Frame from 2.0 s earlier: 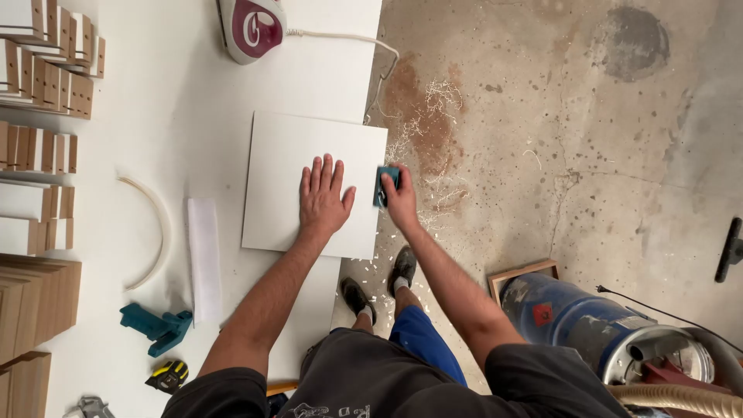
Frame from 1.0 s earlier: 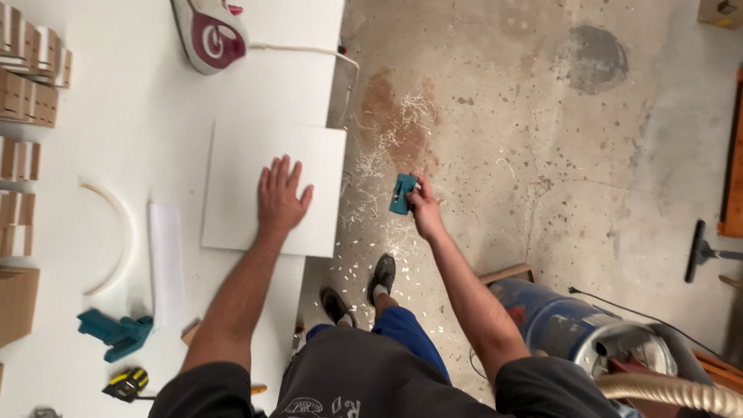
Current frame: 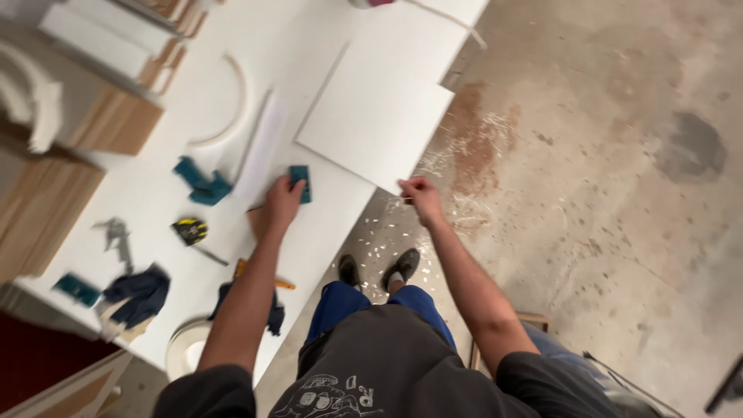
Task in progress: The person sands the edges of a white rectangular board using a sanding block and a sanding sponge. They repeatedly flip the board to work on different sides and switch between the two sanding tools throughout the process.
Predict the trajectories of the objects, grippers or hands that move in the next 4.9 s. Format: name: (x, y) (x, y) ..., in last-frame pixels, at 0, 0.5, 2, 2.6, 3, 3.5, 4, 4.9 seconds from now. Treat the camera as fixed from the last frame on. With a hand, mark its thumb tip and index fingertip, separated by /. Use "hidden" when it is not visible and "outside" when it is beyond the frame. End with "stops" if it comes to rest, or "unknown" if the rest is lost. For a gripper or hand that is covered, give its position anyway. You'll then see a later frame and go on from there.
brown sanding block: (257, 221) (257, 221) (257, 221) (261, 223) (259, 217) (307, 222) (288, 221) (196, 252)
black rag: (269, 313) (269, 313) (252, 311) (257, 305) (251, 298) stops
red utility knife: hidden (253, 310) (258, 313) (249, 299) (242, 289) stops
left hand: (303, 180)/(294, 182) (231, 237)/(228, 238) (263, 325)/(260, 295) (262, 288)/(263, 280) (258, 287)/(249, 273) (231, 263)/(230, 260) (196, 332)/(196, 335) (155, 303)/(126, 304)
right hand: (400, 182)/(407, 183) (411, 188)/(412, 191) (308, 269)/(307, 261) (277, 243)/(281, 233) (259, 235)/(268, 206) (307, 209)/(299, 216) (279, 204)/(274, 222) (182, 250)/(190, 254)

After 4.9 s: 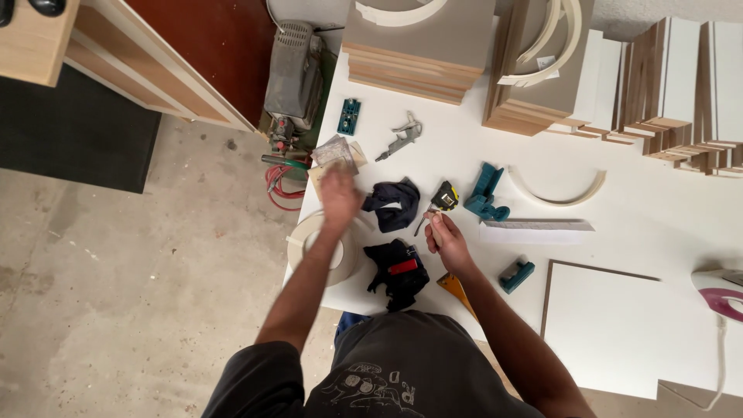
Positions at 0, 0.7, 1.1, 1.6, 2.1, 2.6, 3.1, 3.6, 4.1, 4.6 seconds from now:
brown sanding block: (435, 226) (504, 285) (524, 386) outside outside outside outside (550, 408) (553, 383) (567, 393)
worn beige sandpaper sheet: (329, 176) (512, 259) outside outside outside outside outside (535, 400) (543, 381) (556, 388)
left hand: (354, 186)/(350, 166) (492, 257)/(509, 262) outside outside outside outside outside/(553, 409) (587, 370)/(609, 353) (588, 366)/(612, 351) (588, 364)/(613, 352)
right hand: (436, 215)/(425, 215) (480, 287)/(506, 270) outside outside outside (493, 417)/outside outside (528, 393)/(546, 404) (530, 373)/(548, 380) (542, 379)/(563, 387)

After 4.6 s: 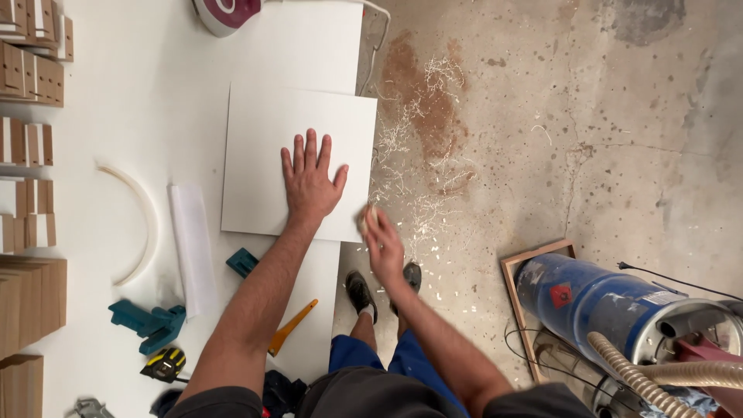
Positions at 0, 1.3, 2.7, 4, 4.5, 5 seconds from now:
brown sanding block: (369, 218) (371, 158) (368, 197) (311, 289) stops
worn beige sandpaper sheet: (371, 218) (375, 156) (372, 195) (327, 280) stops
orange scraper: (289, 327) (289, 327) (289, 327) (341, 291) (352, 262) (351, 258)
right hand: (364, 233)/(369, 213) (368, 170)/(372, 152) (363, 208)/(362, 196) (338, 316)/(340, 306) (350, 262)/(341, 266) (350, 257)/(340, 260)

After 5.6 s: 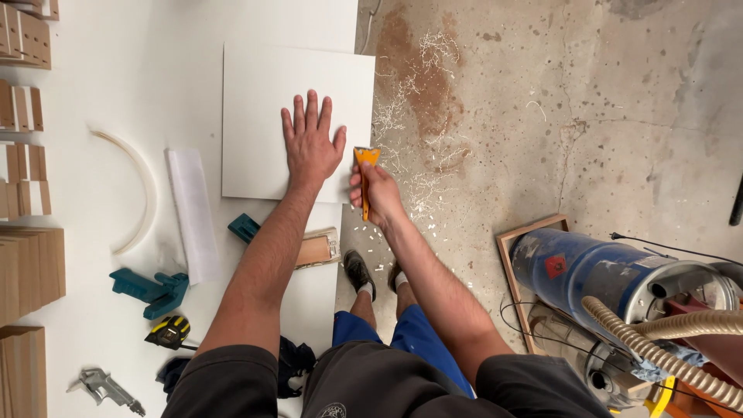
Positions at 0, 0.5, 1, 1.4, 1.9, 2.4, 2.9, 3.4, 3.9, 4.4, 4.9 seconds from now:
brown sanding block: (313, 250) (313, 250) (313, 250) (313, 250) (313, 250) (311, 251) (309, 252) (336, 223) (368, 192) (372, 183) (368, 161)
worn beige sandpaper sheet: (331, 245) (331, 245) (331, 245) (331, 245) (331, 245) (331, 245) (329, 243) (338, 229) (370, 194) (375, 183) (373, 162)
orange scraper: (366, 170) (371, 101) (418, 103) (443, 191) (467, 225) (349, 296) (295, 291) stops
left hand: (345, 128)/(328, 98) (347, 128)/(330, 99) (345, 125)/(330, 99) (446, 183)/(442, 163) (484, 217)/(473, 209) (421, 171)/(400, 171) (326, 123)/(304, 92) (331, 125)/(307, 95) (328, 121)/(313, 93) (332, 121)/(316, 91) (333, 125)/(316, 94)
right hand: (366, 163)/(355, 169) (370, 90)/(359, 99) (417, 104)/(409, 105) (441, 198)/(432, 200) (466, 229)/(457, 230) (357, 309)/(349, 285) (287, 295)/(292, 284) (332, 239)/(329, 220) (365, 208)/(371, 192) (369, 198)/(371, 181) (365, 181)/(369, 164)

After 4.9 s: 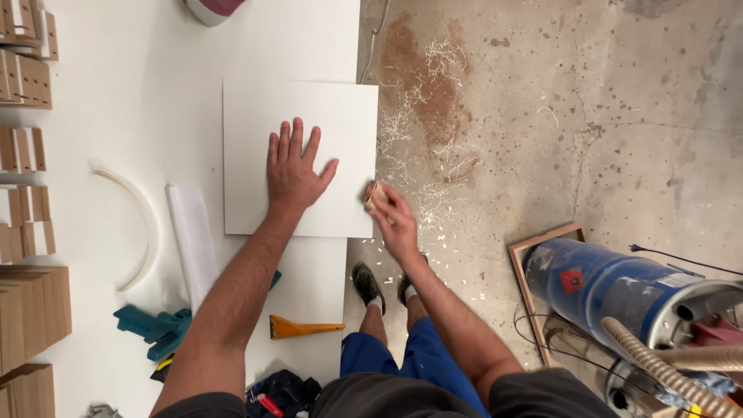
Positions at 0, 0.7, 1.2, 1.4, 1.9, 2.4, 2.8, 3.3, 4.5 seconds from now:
brown sanding block: (373, 194) (375, 121) (370, 226) (370, 191) (364, 141) (360, 171) (360, 100) (370, 182) (366, 161)
worn beige sandpaper sheet: (377, 194) (379, 121) (375, 227) (374, 192) (368, 141) (364, 171) (364, 100) (374, 182) (371, 161)
right hand: (370, 213)/(373, 196) (369, 133)/(373, 114) (369, 244)/(372, 231) (368, 209)/(368, 197) (364, 142)/(355, 148) (353, 181)/(364, 166) (358, 122)/(359, 108) (367, 200)/(370, 184) (382, 163)/(371, 149)

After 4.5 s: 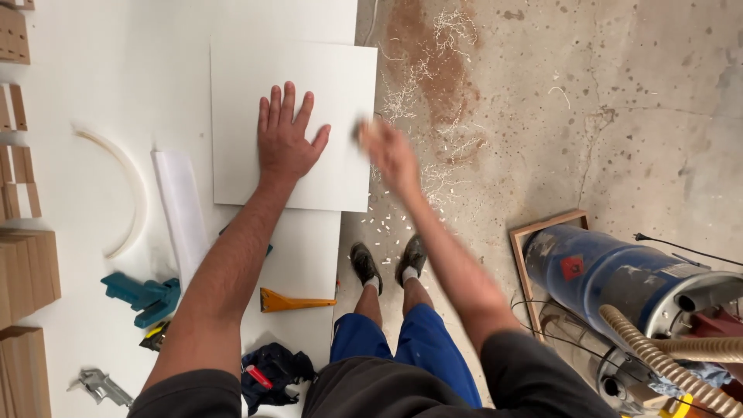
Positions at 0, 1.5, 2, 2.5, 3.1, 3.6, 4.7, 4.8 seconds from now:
white rectangular board: (293, 125) (292, 123) (294, 131) (290, 128) (290, 130) (292, 131) (339, 128) (342, 133)
brown sanding block: (362, 132) (299, 257) stops
worn beige sandpaper sheet: (367, 132) (323, 259) stops
left hand: (325, 124)/(309, 95) (317, 119)/(311, 93) (316, 122)/(311, 97) (316, 122)/(309, 98) (316, 122)/(309, 98) (315, 122)/(310, 98) (220, 142)/(212, 97) (236, 159)/(223, 109)
right hand: (379, 135)/(368, 119) (331, 187)/(320, 139) (354, 65)/(375, 66) (358, 205)/(369, 185) (373, 111)/(379, 104) (394, 58)/(377, 72) (430, 103)/(447, 90) (428, 101)/(462, 77)

